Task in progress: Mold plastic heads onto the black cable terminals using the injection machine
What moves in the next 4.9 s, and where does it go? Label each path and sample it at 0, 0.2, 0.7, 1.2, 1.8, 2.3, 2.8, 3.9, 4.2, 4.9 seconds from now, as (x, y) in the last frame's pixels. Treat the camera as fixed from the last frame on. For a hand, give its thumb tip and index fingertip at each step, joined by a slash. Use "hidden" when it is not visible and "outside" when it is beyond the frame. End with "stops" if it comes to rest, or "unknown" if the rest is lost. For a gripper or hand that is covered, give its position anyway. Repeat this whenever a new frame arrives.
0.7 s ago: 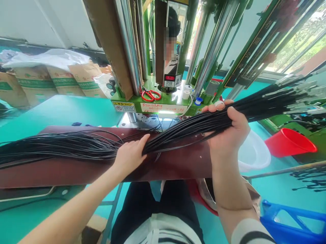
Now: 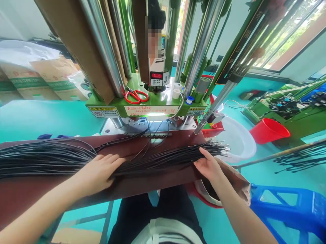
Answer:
large bundle of black cables: (81, 159) (82, 156) (89, 158) (108, 162) (114, 156) (113, 157) (97, 159) stops
small bunch of black cables with bare terminals: hidden hidden hidden hidden hidden hidden (188, 191) (193, 172) (192, 178) (201, 189)
left hand: (111, 175)/(125, 164) (105, 163)/(113, 161) (109, 161)/(121, 155) (169, 156)/(166, 148) (169, 143)/(168, 139) (167, 152)/(161, 147) (178, 218)/(178, 212) (192, 176)/(185, 186) (190, 182)/(184, 193) (186, 154)/(185, 156)
right hand: (199, 150)/(198, 147) (198, 149)/(198, 146) (200, 153)/(197, 160) (202, 170)/(199, 167) (189, 167)/(184, 163) (169, 169)/(170, 148) (188, 179)/(172, 178) (205, 161)/(205, 161) (205, 161)/(199, 158) (206, 166)/(202, 162)

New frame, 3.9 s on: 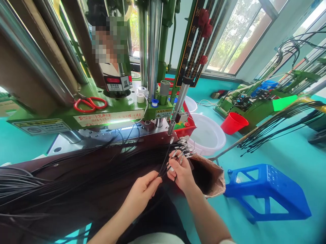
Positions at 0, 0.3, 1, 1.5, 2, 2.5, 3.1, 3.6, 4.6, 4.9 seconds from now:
small bunch of black cables with bare terminals: (162, 173) (162, 179) (171, 188) (170, 185) (156, 188) (145, 192) (117, 180) (111, 188) (144, 169) (143, 170)
metal terminal holder bar: (120, 143) (120, 143) (120, 143) (120, 143) (120, 143) (120, 143) (130, 141) (139, 140) (148, 147) (147, 148)
left hand: (162, 178)/(155, 190) (160, 184)/(156, 197) (157, 156)/(157, 158) (158, 161)/(159, 164) (160, 197)/(162, 179) (152, 174)/(158, 182) (121, 168)/(129, 171) (120, 176)/(120, 186) (154, 165)/(149, 171) (149, 163)/(148, 169)
right hand: (171, 160)/(173, 159) (173, 160)/(168, 157) (176, 163)/(172, 161) (179, 158)/(175, 155) (147, 174)/(138, 176) (130, 171)/(120, 167) (141, 142)/(141, 139) (154, 144)/(150, 142) (160, 161)/(156, 161) (158, 165)/(154, 161)

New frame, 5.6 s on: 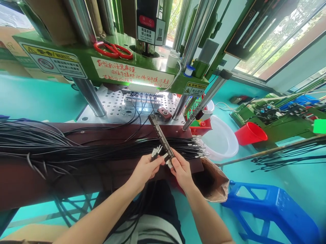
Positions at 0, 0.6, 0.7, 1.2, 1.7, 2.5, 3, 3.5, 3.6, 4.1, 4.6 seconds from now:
small bunch of black cables with bare terminals: (154, 159) (154, 158) (153, 158) (148, 155) (148, 156) (147, 161) (148, 165) (148, 167) (149, 167) (147, 169) (146, 171)
metal terminal holder bar: (162, 138) (159, 139) (158, 139) (160, 139) (159, 140) (157, 142) (154, 144) (155, 143) (155, 144) (153, 146) (152, 150)
left hand: (165, 156)/(162, 164) (164, 157)/(159, 163) (162, 155)/(158, 161) (158, 151)/(156, 158) (158, 150)/(156, 158) (151, 147)/(150, 155) (149, 148)/(148, 155) (142, 146)/(139, 152) (147, 148)/(144, 154) (138, 144)/(136, 156) (141, 145)/(133, 157)
right hand: (173, 158)/(169, 149) (170, 160)/(167, 149) (170, 159)/(168, 149) (172, 157)/(169, 149) (172, 158)/(168, 150) (170, 159)/(167, 151) (169, 162)/(165, 152) (170, 160)/(167, 152) (169, 160)/(166, 152) (169, 161)/(165, 153) (168, 164)/(163, 156)

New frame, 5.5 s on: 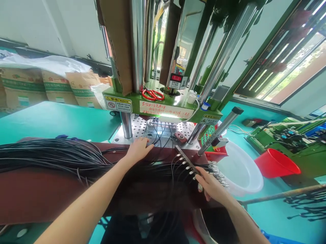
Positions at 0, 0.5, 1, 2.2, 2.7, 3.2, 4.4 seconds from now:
small bunch of black cables with bare terminals: (178, 173) (176, 166) stops
metal terminal holder bar: hidden hidden hidden hidden hidden (156, 125) (129, 143)
small bunch of black cables with molded heads: (159, 138) (159, 138) (159, 138) (159, 138) (159, 138) (157, 141) (151, 161)
left hand: (153, 145)/(149, 143) (160, 148)/(153, 146) (159, 148)/(155, 145) (159, 148)/(155, 144) (158, 145)/(156, 144) (159, 141)/(161, 152) (153, 179)/(147, 196)

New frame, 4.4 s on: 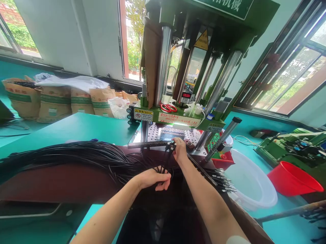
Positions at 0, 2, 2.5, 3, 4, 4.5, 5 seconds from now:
small bunch of black cables with bare terminals: (186, 170) (186, 170) (186, 170) (183, 178) (179, 149) (173, 149) (173, 148)
metal terminal holder bar: (203, 172) (203, 172) (203, 172) (195, 164) hidden hidden hidden
metal terminal holder bar: (152, 144) (159, 146) (153, 148) (147, 145) stops
right hand: (176, 138)/(174, 140) (173, 147)/(173, 147) (169, 156)/(166, 151) (210, 181)/(205, 177) unknown

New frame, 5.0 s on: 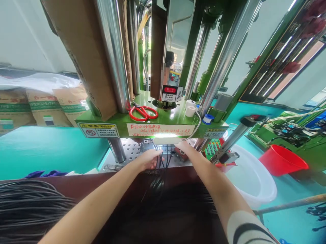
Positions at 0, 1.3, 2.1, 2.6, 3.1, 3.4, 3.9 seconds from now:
left hand: (164, 149)/(163, 154) (158, 145)/(154, 143) (156, 142)/(153, 140) (155, 142)/(156, 141) (160, 143)/(161, 144) (160, 141)/(161, 141) (160, 146)/(160, 141)
right hand: (172, 136)/(171, 133) (172, 146)/(171, 142) (168, 143)/(168, 145) (168, 143)/(167, 144) (163, 142)/(162, 141) (164, 140)/(163, 142) (162, 147)/(163, 143)

